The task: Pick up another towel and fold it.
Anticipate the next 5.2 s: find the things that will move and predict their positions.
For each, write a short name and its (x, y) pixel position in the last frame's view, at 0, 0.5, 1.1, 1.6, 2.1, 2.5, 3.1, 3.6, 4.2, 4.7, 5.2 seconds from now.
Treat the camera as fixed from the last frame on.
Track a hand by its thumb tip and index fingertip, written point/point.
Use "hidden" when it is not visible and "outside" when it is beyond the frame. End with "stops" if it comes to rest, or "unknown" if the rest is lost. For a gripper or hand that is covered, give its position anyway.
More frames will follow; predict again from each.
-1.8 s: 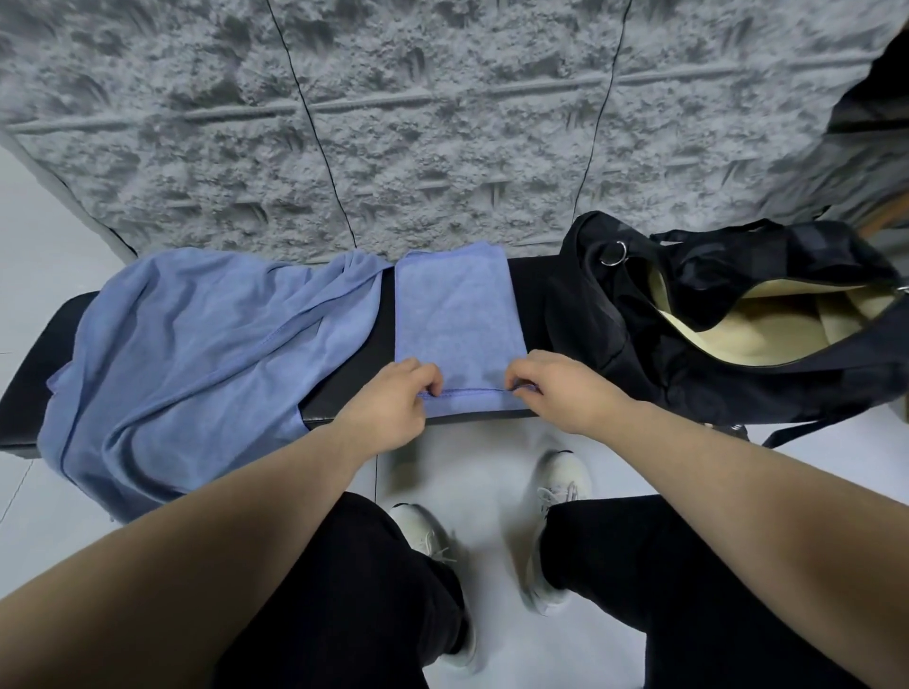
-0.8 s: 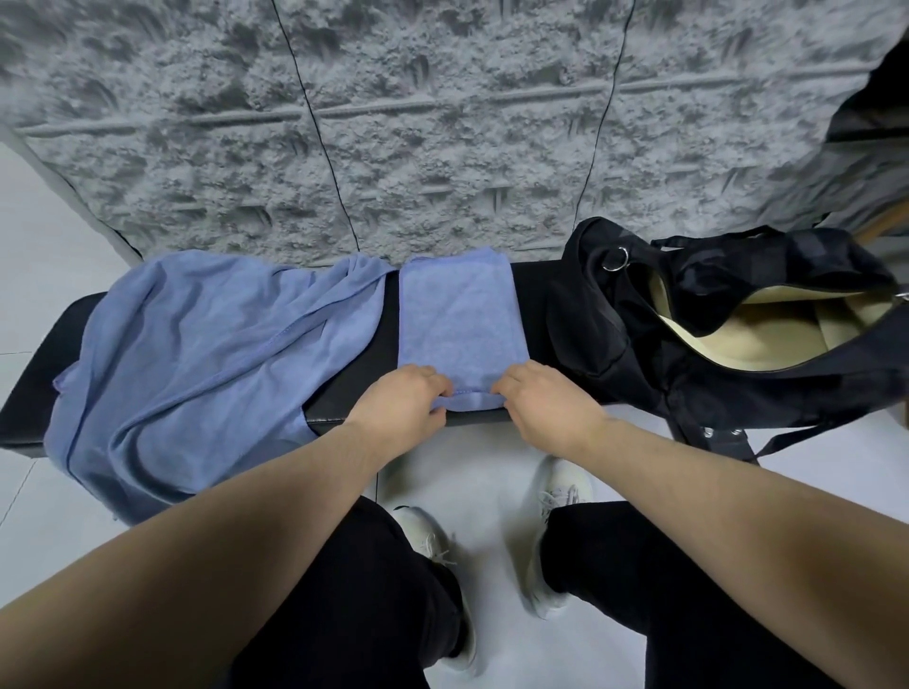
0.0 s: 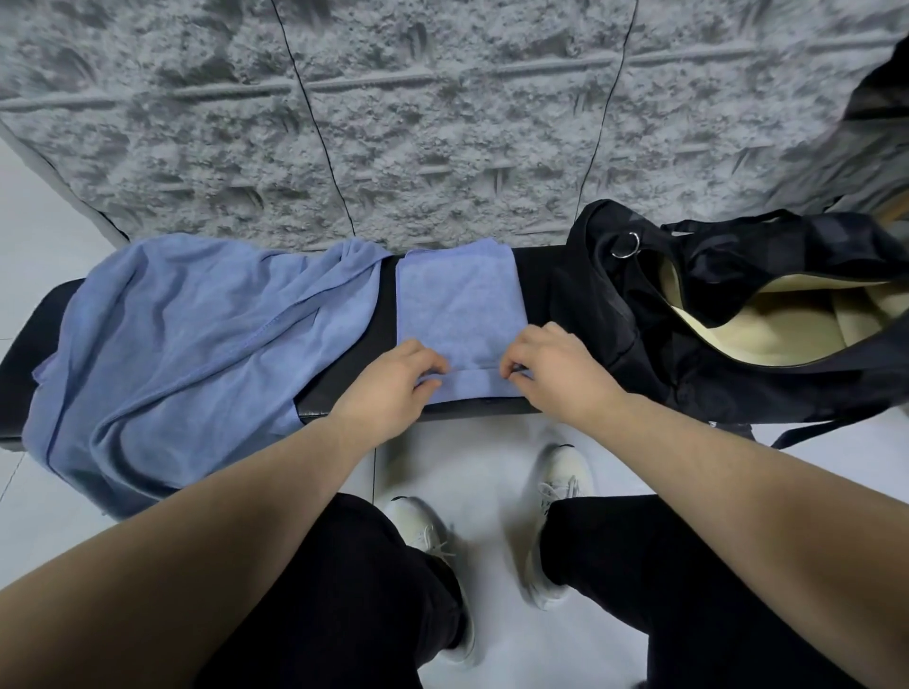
small blue towel: (459, 321) (460, 318) (463, 330) (466, 337) (463, 333) (465, 331) (469, 339) (470, 343) (469, 339) (470, 338) (470, 351)
left hand: (436, 377)/(444, 368) (444, 394)/(443, 374) (442, 393)/(443, 392) (439, 389)/(458, 372) (437, 377)/(453, 368) (439, 388)/(453, 370) (444, 398)/(455, 378) (447, 383)/(460, 369) (439, 372)/(446, 373) (445, 393)/(448, 361) (449, 392)/(452, 369)
right hand: (516, 370)/(503, 370) (527, 403)/(506, 380) (522, 391)/(502, 380) (516, 395)/(507, 379) (522, 370)/(493, 359) (508, 410)/(502, 382) (510, 393)/(491, 371) (506, 380)/(490, 366) (512, 368)/(499, 372) (516, 380)/(493, 354) (513, 392)/(499, 372)

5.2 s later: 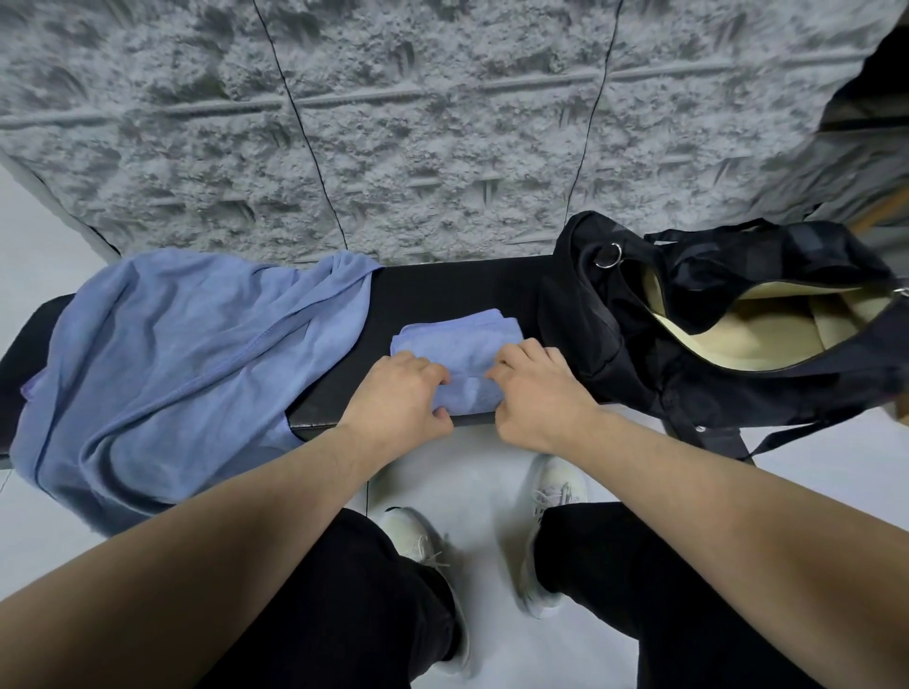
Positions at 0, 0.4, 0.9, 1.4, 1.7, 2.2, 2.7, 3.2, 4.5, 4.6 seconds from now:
small blue towel: (460, 361) (458, 356) (458, 353) (458, 357) (459, 373) (461, 382) (463, 381) (462, 378) stops
left hand: (439, 402)/(442, 378) (440, 387)/(430, 397) (426, 375)/(434, 372) (425, 383)/(438, 354) (423, 395)/(440, 365) (427, 393)/(443, 375) (420, 389)/(444, 365) (413, 392)/(429, 385) (436, 396)/(440, 351) (437, 399)/(443, 347)
right hand: (503, 401)/(489, 381) (505, 380)/(485, 367) (497, 384)/(483, 368) (507, 385)/(483, 360) (502, 396)/(483, 361) (501, 393)/(477, 370) (499, 382)/(476, 363) (500, 381)/(488, 383) (481, 390)/(478, 343) (483, 399)/(476, 339)

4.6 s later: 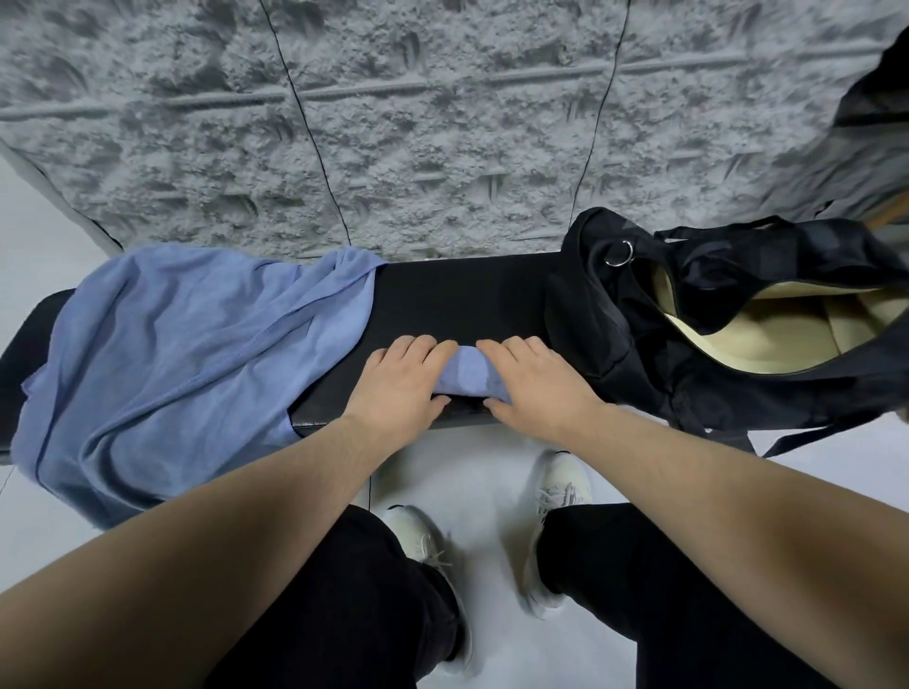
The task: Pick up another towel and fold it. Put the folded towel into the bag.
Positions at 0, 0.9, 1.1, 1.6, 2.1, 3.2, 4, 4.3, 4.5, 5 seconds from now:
small blue towel: (467, 372) (504, 296) (548, 278) (681, 280) (789, 299) (783, 327) (668, 308) (683, 334) (672, 316) (676, 332)
black duffel bag with tan lining: (734, 325) (734, 325) (734, 325) (734, 325) (693, 330) (699, 330) (741, 322) (779, 315) (756, 321) (731, 328)
left hand: (441, 398)/(448, 346) (528, 274)/(469, 262) (582, 239)/(492, 246) (718, 229)/(649, 223) (753, 235)/(745, 231) (690, 194)/(663, 223) (717, 185)/(692, 201) (746, 310)/(710, 303) (694, 353)/(683, 349) (693, 332)/(703, 333)
right hand: (487, 399)/(482, 338) (535, 356)/(543, 276) (568, 349)/(583, 259) (754, 225)/(743, 241) (818, 231)/(779, 283) (753, 287)/(760, 307) (670, 248)/(660, 288) (660, 277)/(663, 301) (659, 268)/(649, 286) (652, 304)/(649, 322)

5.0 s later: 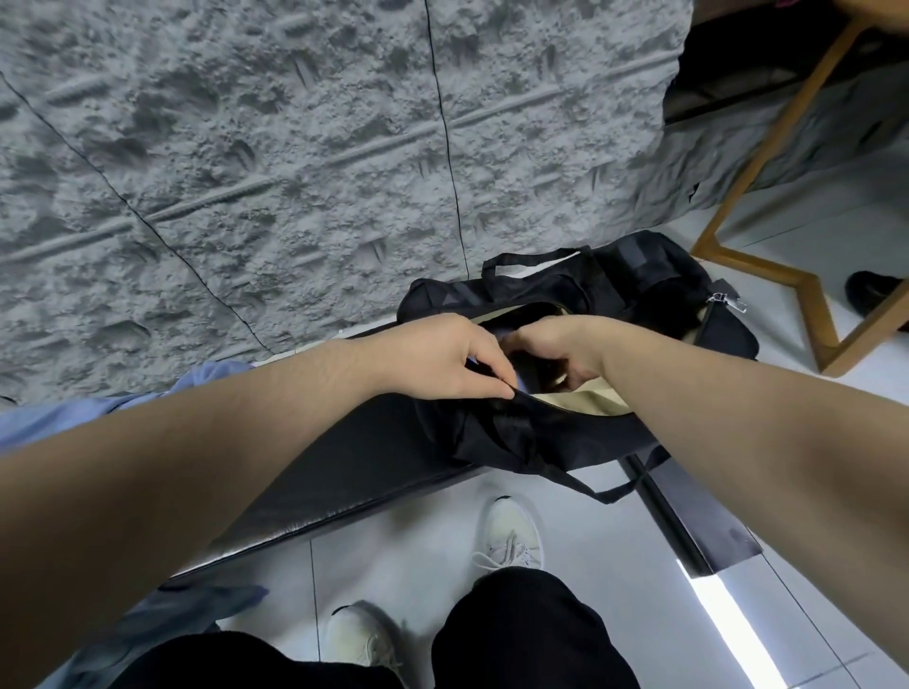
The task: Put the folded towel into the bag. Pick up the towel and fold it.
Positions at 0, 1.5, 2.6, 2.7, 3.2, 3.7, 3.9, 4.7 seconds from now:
small blue towel: (531, 372) hidden (504, 333) stops
small blue towel: (156, 392) (156, 392) (156, 392) (162, 499) (231, 529) (309, 454) (331, 449) (328, 437)
black duffel bag with tan lining: (575, 358) (567, 347) (589, 339) stops
left hand: (508, 388)/(520, 385) (373, 409)/(397, 404) (162, 469)/(146, 441) (159, 467)/(147, 487) (180, 403)/(207, 419) (194, 379)/(204, 398) (220, 374)/(265, 376) (158, 368)/(153, 378)
right hand: (497, 353)/(502, 370) (382, 362)/(388, 375) (227, 476)/(229, 486) (227, 480)/(229, 488) (228, 423)/(257, 455) (278, 373)/(260, 422) (211, 400)/(249, 405) (263, 396)/(291, 336)

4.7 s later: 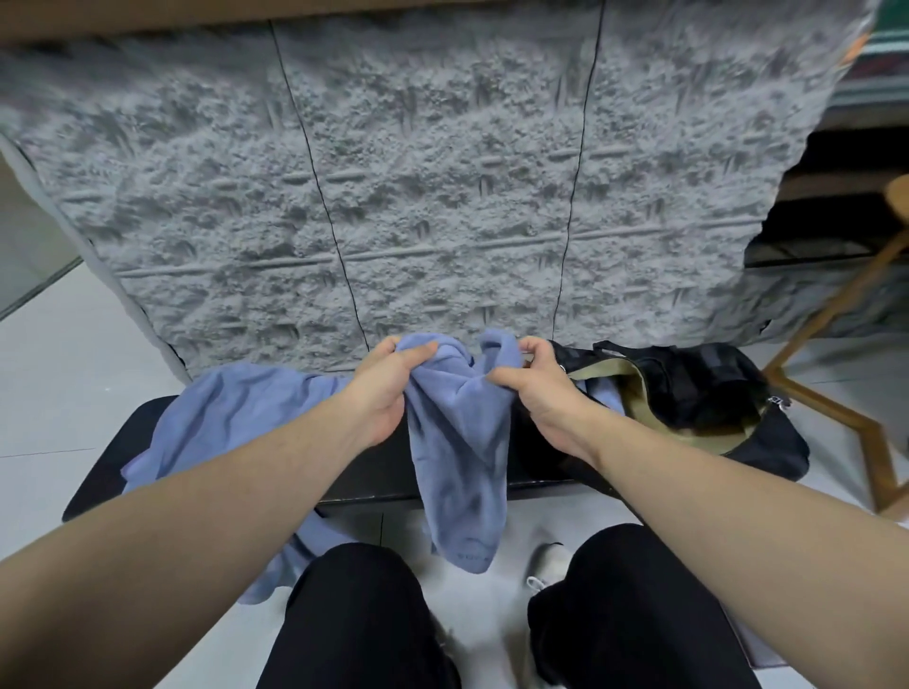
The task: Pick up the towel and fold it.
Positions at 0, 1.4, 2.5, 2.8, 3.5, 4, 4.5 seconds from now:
small blue towel: (460, 433) (446, 420) (439, 415) (436, 416) (439, 421) (436, 438) (439, 435)
left hand: (435, 348)/(427, 352) (368, 325)/(371, 318) (405, 350)/(411, 342) (404, 378)/(387, 378) (387, 391)/(378, 387) (405, 507)/(410, 492) (403, 434)/(403, 435)
right hand: (486, 377)/(503, 348) (530, 340)/(523, 326) (473, 354)/(478, 343) (480, 377)/(485, 354) (504, 392)/(495, 364) (489, 502)/(484, 477) (486, 427)/(483, 433)

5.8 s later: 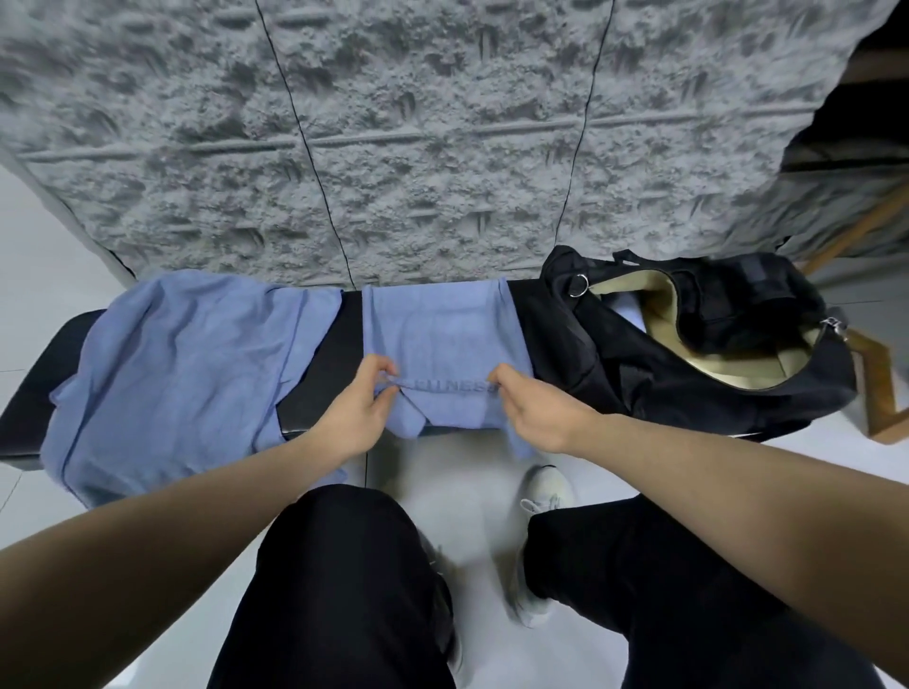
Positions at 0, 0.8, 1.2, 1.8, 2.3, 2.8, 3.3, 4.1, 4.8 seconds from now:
small blue towel: (443, 358) (448, 364) (449, 369) (453, 393) (441, 360) (446, 364) (434, 365) (434, 342) (432, 341)
left hand: (393, 383)/(398, 379) (396, 393)/(402, 403) (375, 397)/(388, 397) (334, 365)/(314, 391) (361, 293)/(357, 324) (384, 348)/(384, 355) (369, 324)/(358, 347) (365, 269)/(362, 275) (363, 288)/(358, 283)
right hand: (503, 397)/(493, 391) (550, 418)/(535, 397) (563, 399)/(588, 403) (541, 385)/(555, 387) (520, 318)/(524, 329) (504, 350)/(503, 344) (492, 342)/(503, 348) (489, 261)/(493, 263) (495, 284)/(485, 280)

